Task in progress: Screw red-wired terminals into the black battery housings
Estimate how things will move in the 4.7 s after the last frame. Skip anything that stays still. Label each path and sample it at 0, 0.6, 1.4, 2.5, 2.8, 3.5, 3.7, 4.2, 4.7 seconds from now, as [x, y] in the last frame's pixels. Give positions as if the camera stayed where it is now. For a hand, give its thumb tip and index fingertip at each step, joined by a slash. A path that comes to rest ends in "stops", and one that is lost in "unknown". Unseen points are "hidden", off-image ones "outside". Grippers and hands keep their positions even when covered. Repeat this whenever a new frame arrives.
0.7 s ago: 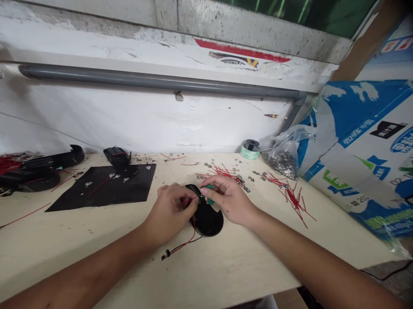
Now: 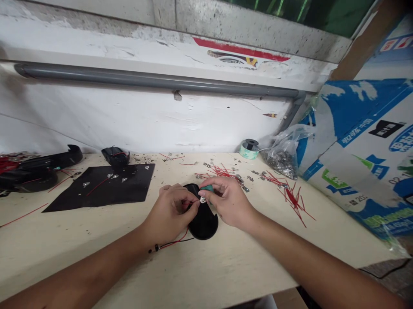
black battery housing: [201, 213] [201, 211] [202, 210] [198, 212] [197, 212] [198, 212] [197, 210] [197, 210] [198, 204]
small green tool: [207, 189] [218, 181] [205, 188] [211, 193] [212, 183] [218, 194] [218, 189] [216, 190] [218, 187]
red wire with metal terminal: [199, 200] [201, 192] [198, 196] [200, 201] [202, 193] [205, 190] hidden hidden hidden
left hand: [198, 203]/[199, 210] [197, 196]/[196, 203] [196, 198]/[197, 204] [198, 202]/[200, 208] [197, 192]/[194, 190] [198, 194]/[195, 199] [200, 196]/[198, 200] [201, 200]/[199, 205] [196, 191]/[192, 179]
right hand: [199, 192]/[199, 189] [211, 174]/[213, 176] [200, 189]/[207, 200] [201, 195]/[210, 204] [202, 183]/[208, 195] [206, 193]/[215, 205] [203, 189]/[211, 200] [203, 189]/[206, 197] [205, 188]/[208, 194]

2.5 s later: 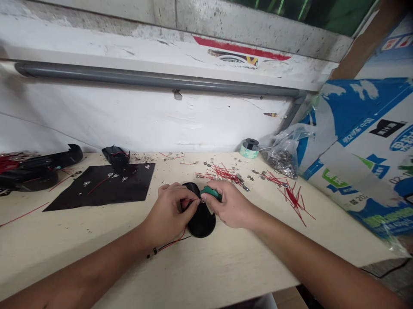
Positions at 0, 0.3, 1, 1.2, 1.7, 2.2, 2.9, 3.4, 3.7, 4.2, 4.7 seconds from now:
black battery housing: [198, 211] [197, 211] [198, 211] [197, 209] [197, 209] [199, 203] [190, 193] [192, 194] [192, 198] stops
small green tool: [211, 192] [212, 182] [218, 194] [218, 188] [216, 189] [219, 187] [217, 179] [212, 181] [205, 186] [203, 192] [202, 196]
red wire with metal terminal: [200, 200] [202, 193] [205, 189] hidden hidden hidden [202, 188] [198, 186] [198, 192] hidden hidden
left hand: [198, 201]/[200, 207] [197, 191]/[194, 189] [199, 194]/[195, 198] [200, 195]/[198, 199] [201, 199]/[200, 205] [196, 190]/[192, 178] [195, 184]/[193, 175] [198, 184]/[196, 174] [200, 187]/[198, 177] [198, 188]/[198, 180] [199, 190]/[198, 182]
right hand: [201, 194]/[210, 203] [202, 182]/[209, 194] [206, 192]/[215, 204] [204, 188]/[211, 199] [203, 189]/[206, 196] [206, 187]/[208, 194] [215, 172]/[215, 174] [206, 181]/[206, 176] [201, 183]/[207, 193] [198, 187]/[214, 201] [196, 190]/[214, 200]

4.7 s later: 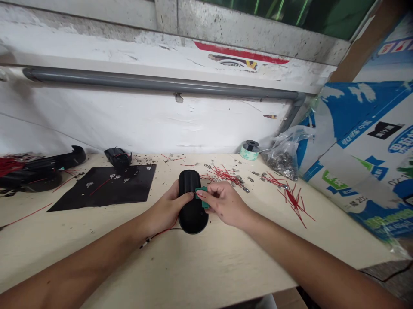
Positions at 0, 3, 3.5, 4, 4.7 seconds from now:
black battery housing: [192, 202] hidden [184, 180] [202, 196] [189, 213]
small green tool: [203, 197] hidden [260, 221] [244, 208] [226, 195]

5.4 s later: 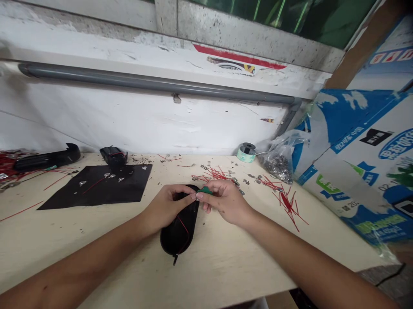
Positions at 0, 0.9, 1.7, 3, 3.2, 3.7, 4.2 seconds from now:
black battery housing: [180, 221] [182, 225] [183, 222] [191, 223] [193, 223] [198, 218] [200, 204]
left hand: [200, 195]/[201, 201] [201, 201]/[202, 204] [201, 203]/[199, 208] [199, 195]/[197, 200] [194, 195]/[198, 187] [187, 195]/[199, 194] [190, 196]/[198, 195]
right hand: [197, 195]/[201, 199] [196, 193]/[200, 197] [194, 194]/[202, 204] [196, 190]/[202, 202] [195, 192]/[199, 202] [199, 189]/[201, 199] [205, 178]/[209, 193]

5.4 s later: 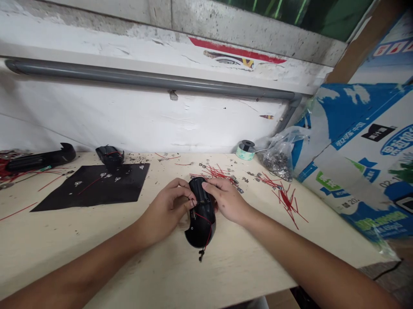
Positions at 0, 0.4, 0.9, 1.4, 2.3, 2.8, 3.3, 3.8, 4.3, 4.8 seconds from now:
black battery housing: [201, 213] [200, 214] [200, 216] [203, 218] [202, 214] [202, 210] [201, 213] [203, 204] [197, 193] [201, 203]
small green tool: hidden hidden hidden hidden hidden hidden hidden hidden [208, 183] [204, 201]
left hand: [196, 198]/[198, 205] [194, 199]/[198, 206] [195, 201]/[198, 210] [194, 202]/[197, 211] [190, 202]/[201, 210] [195, 197]/[200, 203] [195, 202]/[201, 207] [198, 194]/[204, 188] [194, 187]/[196, 180] [196, 193]/[200, 184]
right hand: [201, 183]/[205, 196] [201, 185]/[205, 197] [201, 186]/[205, 199] [201, 186]/[211, 200] [203, 183]/[210, 198] [203, 181]/[211, 195] [203, 181]/[211, 196] [207, 175]/[205, 179] [203, 182]/[204, 176] [197, 193]/[204, 190]

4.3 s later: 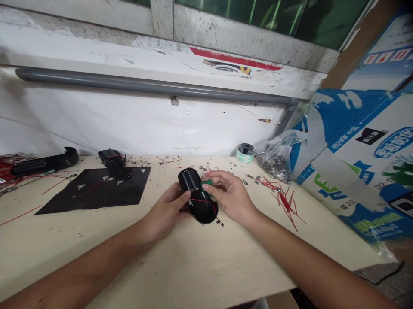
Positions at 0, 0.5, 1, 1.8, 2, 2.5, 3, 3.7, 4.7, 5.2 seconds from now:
black battery housing: [197, 196] [201, 205] [199, 206] [197, 207] [197, 207] [190, 194] [177, 182] [178, 186] [188, 202] [193, 211]
small green tool: [208, 185] [205, 204] [210, 187] hidden hidden hidden [220, 193] hidden hidden hidden
red wire with metal terminal: hidden hidden hidden hidden hidden hidden hidden [216, 186] [202, 188] [193, 196]
left hand: [195, 189]/[196, 183] [197, 195]/[201, 187] [197, 195]/[200, 186] [197, 198]/[200, 185] [198, 200]/[200, 184] [189, 187]/[191, 180] [181, 178]/[176, 171] [177, 181]/[173, 175] [191, 193]/[191, 180] [195, 190]/[196, 188]
right hand: [203, 184]/[204, 179] [197, 195]/[204, 193] [205, 184]/[205, 182] [198, 191]/[203, 197] [198, 191]/[203, 196] [204, 186]/[206, 188] [202, 192]/[207, 204] [224, 187]/[218, 188] [206, 182]/[209, 187] [192, 196]/[194, 201]

